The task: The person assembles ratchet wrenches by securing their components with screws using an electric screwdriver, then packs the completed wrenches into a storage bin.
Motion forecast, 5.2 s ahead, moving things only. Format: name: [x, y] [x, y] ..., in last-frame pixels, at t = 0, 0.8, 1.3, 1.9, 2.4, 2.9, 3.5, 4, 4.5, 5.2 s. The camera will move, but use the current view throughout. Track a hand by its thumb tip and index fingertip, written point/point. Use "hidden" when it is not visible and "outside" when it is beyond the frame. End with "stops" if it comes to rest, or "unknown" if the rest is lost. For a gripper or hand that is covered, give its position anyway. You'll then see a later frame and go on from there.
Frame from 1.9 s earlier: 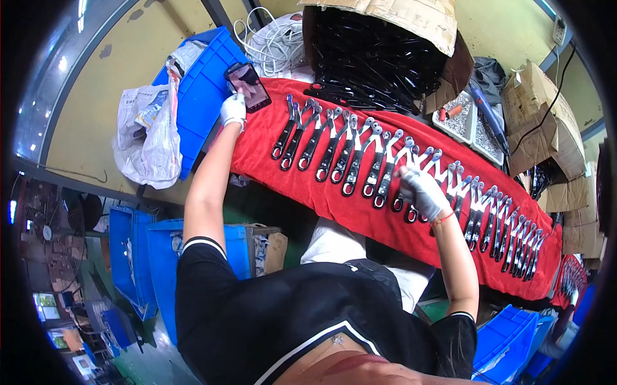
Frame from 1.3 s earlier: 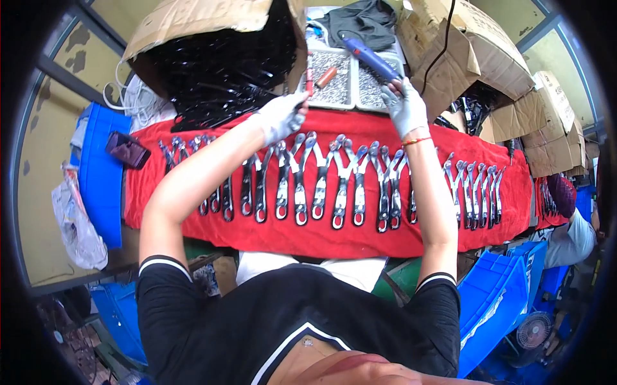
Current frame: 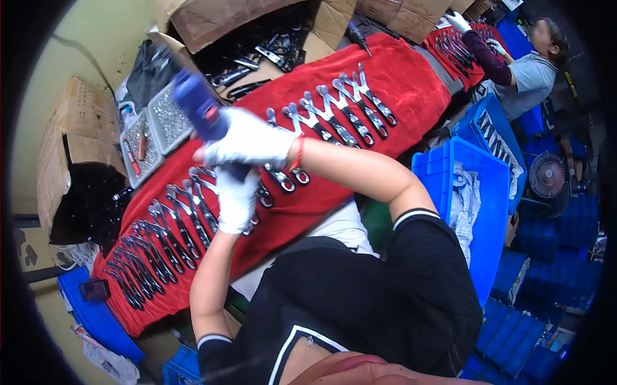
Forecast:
blue corded electric screwdriver: [205, 116] [425, 68] [412, 63] [433, 80] [421, 78] [420, 79] [416, 79] [425, 86] [417, 85] [406, 84]
left hand: [255, 164]/[243, 156] [391, 138]/[384, 115] [391, 136]/[384, 115] [389, 133]/[383, 118] [388, 128]/[383, 119] [378, 144]/[374, 125] [375, 139]/[374, 126] [377, 137]/[374, 128] [378, 138]/[376, 130] [369, 152]/[364, 130]
right hand: [202, 160]/[200, 141] [406, 69]/[409, 59] [387, 72]/[393, 61] [418, 81]/[419, 71] [399, 85]/[404, 75] [401, 84]/[402, 68] [398, 82]/[398, 68] [407, 88]/[408, 74] unknown

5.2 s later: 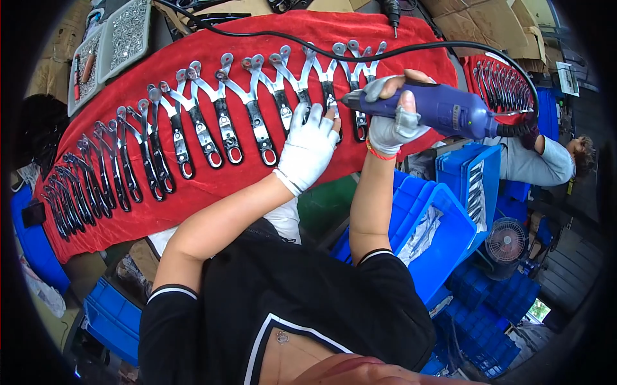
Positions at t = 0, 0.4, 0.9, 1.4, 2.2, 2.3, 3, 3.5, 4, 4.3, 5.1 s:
blue corded electric screwdriver: [429, 107] [413, 91] [424, 115] [420, 120] [397, 101] [393, 101] [401, 127] [399, 135] [389, 122] [368, 100] [364, 108]
left hand: [335, 146]/[340, 119] [332, 141]/[335, 121] [335, 141]/[334, 127] [334, 143]/[333, 128] [315, 153]/[317, 130] [315, 153]/[316, 130] [315, 146]/[317, 133] [317, 151]/[315, 138] [315, 148]/[314, 136] [298, 157]/[299, 131] [298, 149]/[297, 137]
right hand: [408, 95]/[413, 68] [376, 80]/[389, 58] [397, 105]/[405, 78] [387, 111]/[397, 83] [375, 95]/[376, 63] [371, 96]/[371, 63] [376, 122]/[376, 82] [375, 131]/[376, 92] [358, 120]/[361, 84] [345, 97]/[342, 57] [331, 106]/[334, 65]

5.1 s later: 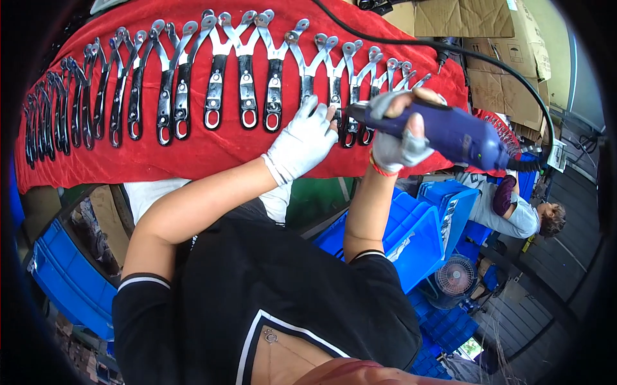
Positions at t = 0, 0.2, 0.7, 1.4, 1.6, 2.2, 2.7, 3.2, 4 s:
blue corded electric screwdriver: [437, 128] [428, 137] [428, 141] [416, 118] [409, 113] [406, 137] [398, 142] [417, 116] [366, 71]
left hand: [328, 135]/[332, 123] [329, 134]/[331, 121] [329, 135]/[332, 122] [299, 144]/[308, 122] [296, 139]/[306, 124] [300, 138]/[305, 125] [301, 138]/[307, 126] [276, 141]/[282, 105] [271, 130]/[276, 108]
right hand: [413, 115]/[423, 83] [406, 129]/[415, 96] [402, 130]/[413, 101] [395, 110]/[402, 72] [381, 103]/[391, 68] [379, 131]/[384, 90] [370, 140]/[378, 100] [400, 112]/[399, 62] [316, 62]/[327, 24]

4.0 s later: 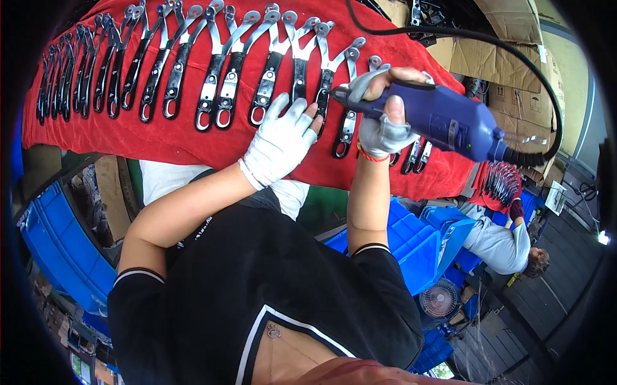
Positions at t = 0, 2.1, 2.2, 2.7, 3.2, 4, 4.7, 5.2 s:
blue corded electric screwdriver: [427, 116] [408, 115] [403, 117] [397, 102] [374, 63] [363, 98] [351, 74] [298, 45]
left hand: [308, 138]/[319, 118] [294, 128]/[298, 110] [294, 129]/[298, 112] [293, 130]/[296, 113] [266, 126]/[269, 100] [260, 120]/[268, 104] [254, 127]/[259, 103] [230, 126]/[235, 106]
right hand: [391, 98]/[401, 62] [377, 111]/[378, 65] [372, 114]/[374, 69] [361, 99]/[361, 56] [337, 58]/[339, 20] [313, 98]/[323, 54] [322, 78]/[316, 19] [255, 56]/[268, 11]

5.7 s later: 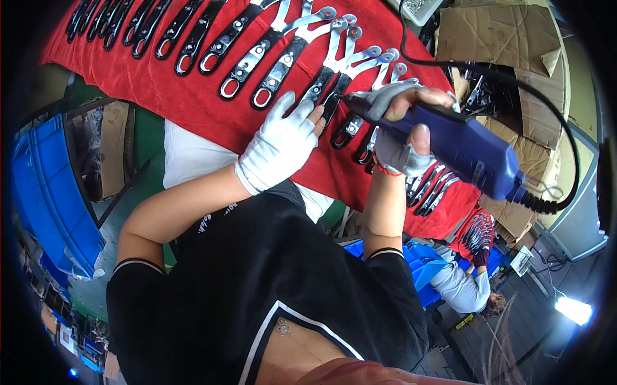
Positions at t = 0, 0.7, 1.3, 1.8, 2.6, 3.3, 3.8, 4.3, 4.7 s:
blue corded electric screwdriver: [447, 141] [436, 165] [434, 168] [438, 152] [436, 114] [412, 147] [404, 148] [414, 62] [399, 52]
left hand: [309, 138]/[320, 121] [311, 135]/[321, 122] [312, 139]/[319, 123] [312, 141]/[320, 125] [293, 135]/[299, 113] [293, 136]/[297, 120] [292, 135]/[297, 120] [270, 110]/[274, 86] [265, 102]/[270, 89]
right hand: [419, 132]/[424, 87] [406, 162]/[412, 110] [413, 168]/[420, 112] [416, 155]/[415, 102] [403, 106]/[407, 57] [377, 152]/[381, 92] [364, 153]/[369, 95] [383, 60]/[383, 9] [337, 48]/[348, 4]

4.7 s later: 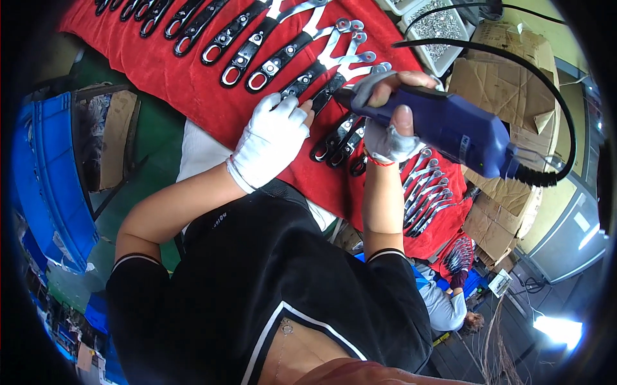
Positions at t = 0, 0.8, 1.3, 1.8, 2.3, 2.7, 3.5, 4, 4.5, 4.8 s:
blue corded electric screwdriver: [439, 123] [422, 139] [432, 103] [425, 112] [421, 115] [395, 136] [414, 70] [413, 62] [411, 60] [411, 56]
left hand: [300, 126]/[306, 115] [298, 132]/[305, 119] [268, 123]/[283, 101] [270, 121]/[287, 100] [274, 118]/[286, 100] [273, 115]/[284, 102] [260, 86]/[275, 71] [260, 88]/[273, 73] [264, 91]/[274, 74] [264, 92]/[276, 73]
right hand: [398, 111]/[407, 71] [382, 139]/[388, 88] [408, 103]/[407, 61] [401, 100]/[410, 62] [387, 103]/[400, 57] [356, 126]/[371, 79] [380, 51]/[395, 18] [392, 51]/[395, 13] [379, 43]/[388, 10] [375, 38]/[387, 7]

